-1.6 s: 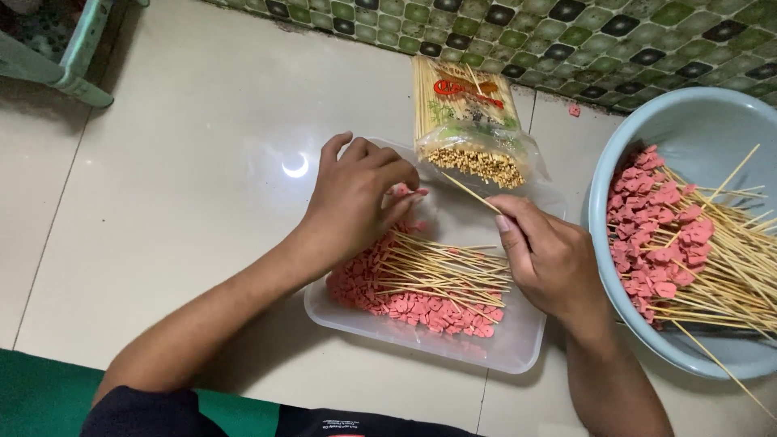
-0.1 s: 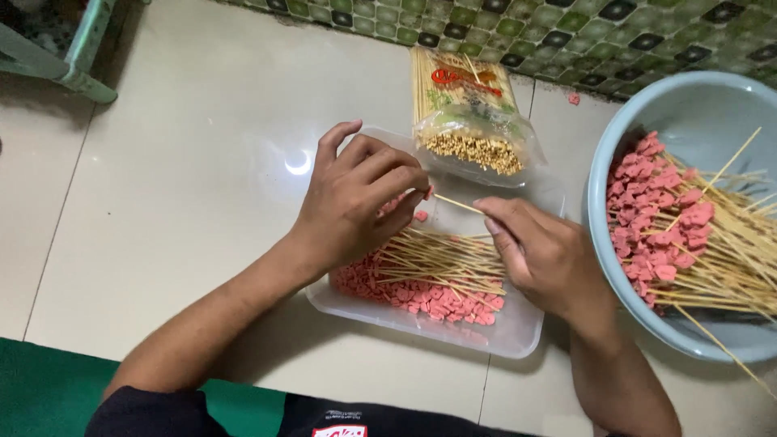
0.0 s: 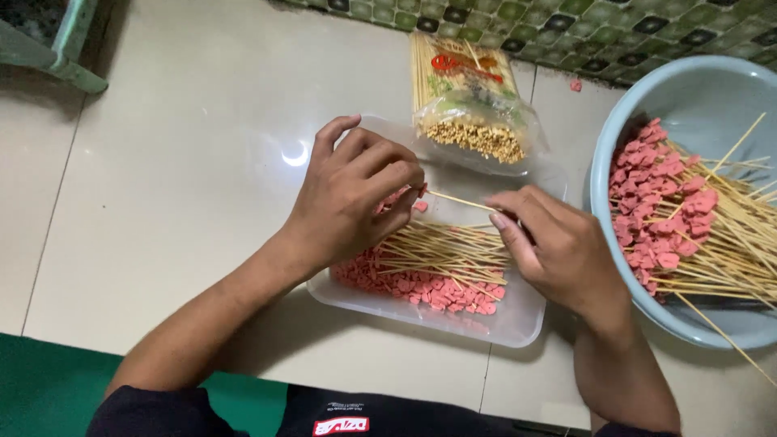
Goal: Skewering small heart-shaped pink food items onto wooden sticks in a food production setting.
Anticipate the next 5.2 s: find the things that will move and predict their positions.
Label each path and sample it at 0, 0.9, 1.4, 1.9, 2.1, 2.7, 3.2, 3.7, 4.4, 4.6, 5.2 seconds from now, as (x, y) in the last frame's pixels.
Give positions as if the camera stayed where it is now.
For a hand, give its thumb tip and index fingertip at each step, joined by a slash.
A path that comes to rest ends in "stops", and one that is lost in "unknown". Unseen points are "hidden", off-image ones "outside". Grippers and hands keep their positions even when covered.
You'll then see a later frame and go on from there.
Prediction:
single wooden skewer: (489, 210) (442, 223) hidden hidden hidden hidden hidden hidden hidden hidden hidden
left hand: (415, 189)/(416, 184) (373, 227)/(380, 216) (404, 213)/(412, 199) (456, 136)/(461, 139) (467, 131)/(489, 92) (451, 127)/(495, 79) (456, 121)/(489, 92) (463, 125)/(487, 108) (475, 142)/(499, 124) (474, 155)/(496, 129) (474, 128)/(491, 122)
right hand: (495, 217)/(486, 206) (455, 246)/(454, 237) (459, 245)/(461, 233) (499, 178)/(492, 162) (487, 160)/(492, 149) (478, 153)/(488, 135) (479, 148)/(487, 130) (486, 146)/(486, 137) (493, 141)/(492, 142) (492, 149)/(489, 148) (513, 120)/(492, 121)

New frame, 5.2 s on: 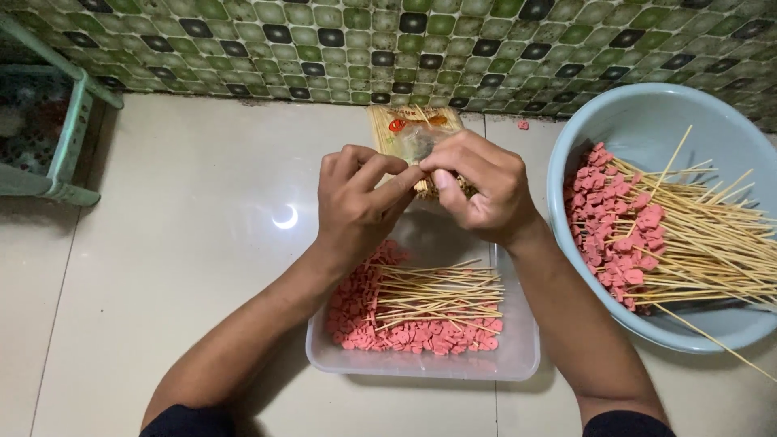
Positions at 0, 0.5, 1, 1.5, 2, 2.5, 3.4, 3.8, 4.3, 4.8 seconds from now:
bunch of bare wooden skewers: (424, 182) (427, 181) (491, 156) (540, 168) (463, 237) (431, 264) (430, 245) (428, 242) (440, 227) (445, 224)
left hand: (414, 177)/(424, 170) (419, 185)/(428, 167) (431, 185)/(432, 134) (455, 198)/(448, 167) (398, 245)/(383, 237) (396, 233)/(400, 232) (341, 250)/(354, 236) (334, 255)/(346, 243) (377, 232)/(379, 224) (376, 222)/(373, 189)
right hand: (436, 166)/(421, 169) (434, 167)/(424, 163) (474, 153)/(469, 148) (521, 172)/(517, 162) (452, 251)/(455, 217) (431, 264)/(409, 259) (436, 254)/(425, 249) (434, 252)/(424, 248) (448, 244)/(438, 238) (459, 252)/(459, 241)

